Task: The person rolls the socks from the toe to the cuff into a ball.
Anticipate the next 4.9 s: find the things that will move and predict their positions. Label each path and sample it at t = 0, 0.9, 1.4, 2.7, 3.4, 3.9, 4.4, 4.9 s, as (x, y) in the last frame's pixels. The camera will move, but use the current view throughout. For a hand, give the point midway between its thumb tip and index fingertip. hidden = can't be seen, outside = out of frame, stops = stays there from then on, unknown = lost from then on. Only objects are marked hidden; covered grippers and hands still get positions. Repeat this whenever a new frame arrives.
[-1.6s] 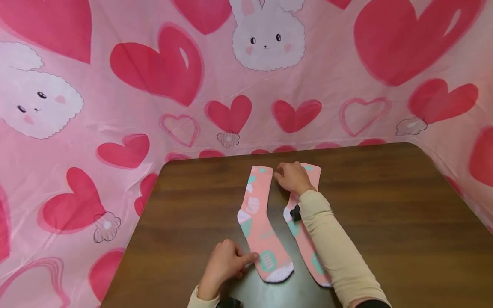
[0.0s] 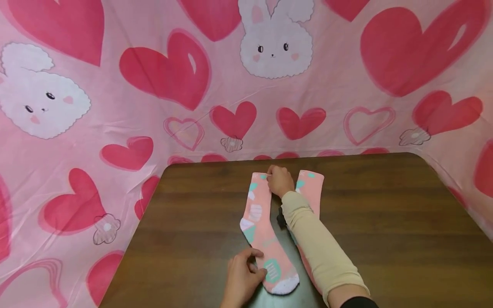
pink patterned sock: (262, 231) (266, 226) (286, 224) (312, 228) stops
left hand: (264, 267) (268, 263) (287, 264) (315, 267) (319, 270) (319, 272) (322, 270) (315, 270)
right hand: (268, 176) (270, 167) (289, 165) (319, 168) (319, 171) (320, 174) (319, 171) (324, 174)

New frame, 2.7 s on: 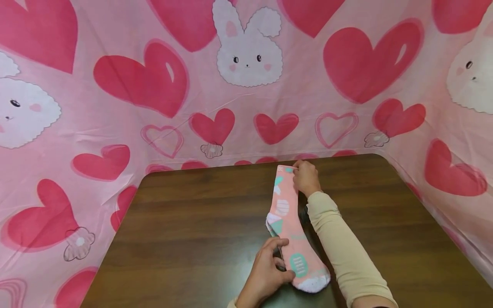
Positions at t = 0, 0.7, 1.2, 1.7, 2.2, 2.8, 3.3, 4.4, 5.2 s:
left hand: (293, 262) (297, 265) (296, 267) (299, 264) (293, 265) (298, 268) (304, 272) (312, 291) (308, 286)
right hand: (295, 170) (295, 173) (296, 175) (295, 173) (299, 175) (306, 196) (324, 221) (332, 288) (330, 280)

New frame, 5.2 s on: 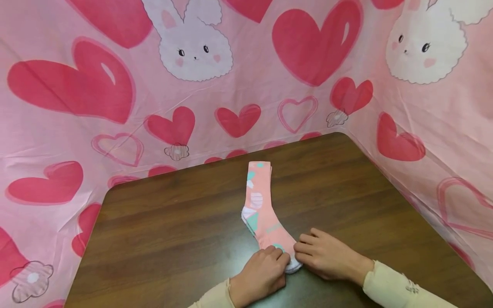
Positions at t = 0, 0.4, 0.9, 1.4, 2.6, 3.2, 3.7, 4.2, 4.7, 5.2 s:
pink patterned sock: (261, 220) (262, 219) (262, 218) (263, 217) (262, 217) (262, 217) (262, 216) (264, 215) (266, 213) (268, 212)
left hand: (282, 272) (278, 269) (281, 259) (277, 256) (277, 266) (277, 269) (273, 262) (271, 252) (269, 243) (269, 244)
right hand: (301, 263) (296, 261) (294, 254) (289, 251) (289, 261) (289, 263) (287, 258) (284, 249) (279, 242) (280, 239)

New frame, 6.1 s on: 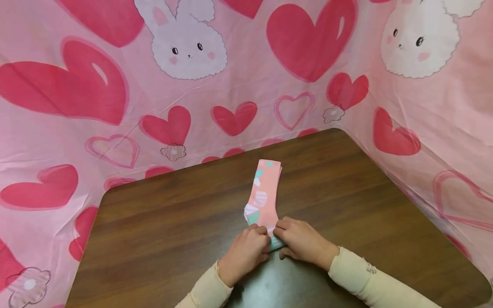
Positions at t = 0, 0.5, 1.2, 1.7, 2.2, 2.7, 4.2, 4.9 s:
left hand: (265, 257) (266, 250) (263, 248) (266, 245) (266, 240) (265, 238) (267, 245) (267, 247)
right hand: (280, 252) (279, 249) (279, 243) (279, 239) (276, 237) (279, 235) (276, 236) (280, 239)

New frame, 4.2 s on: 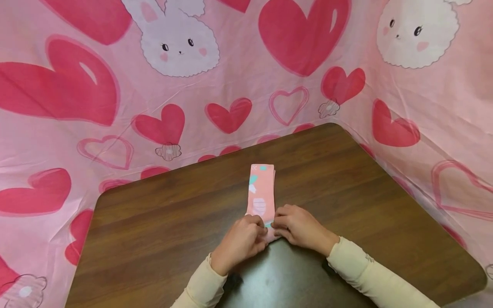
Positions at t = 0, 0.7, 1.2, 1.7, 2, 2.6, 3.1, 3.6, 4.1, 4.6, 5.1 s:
left hand: (265, 243) (265, 245) (263, 241) (264, 237) (263, 238) (264, 231) (263, 228) (265, 239) (264, 243) stops

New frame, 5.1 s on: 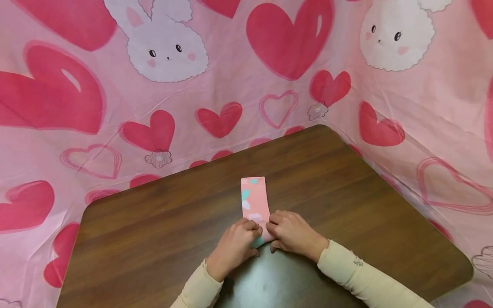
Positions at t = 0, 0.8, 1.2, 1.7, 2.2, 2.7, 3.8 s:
left hand: (259, 248) (259, 237) (259, 239) (258, 237) (259, 231) (256, 230) (252, 236)
right hand: (271, 244) (269, 236) (269, 236) (268, 235) (267, 229) stops

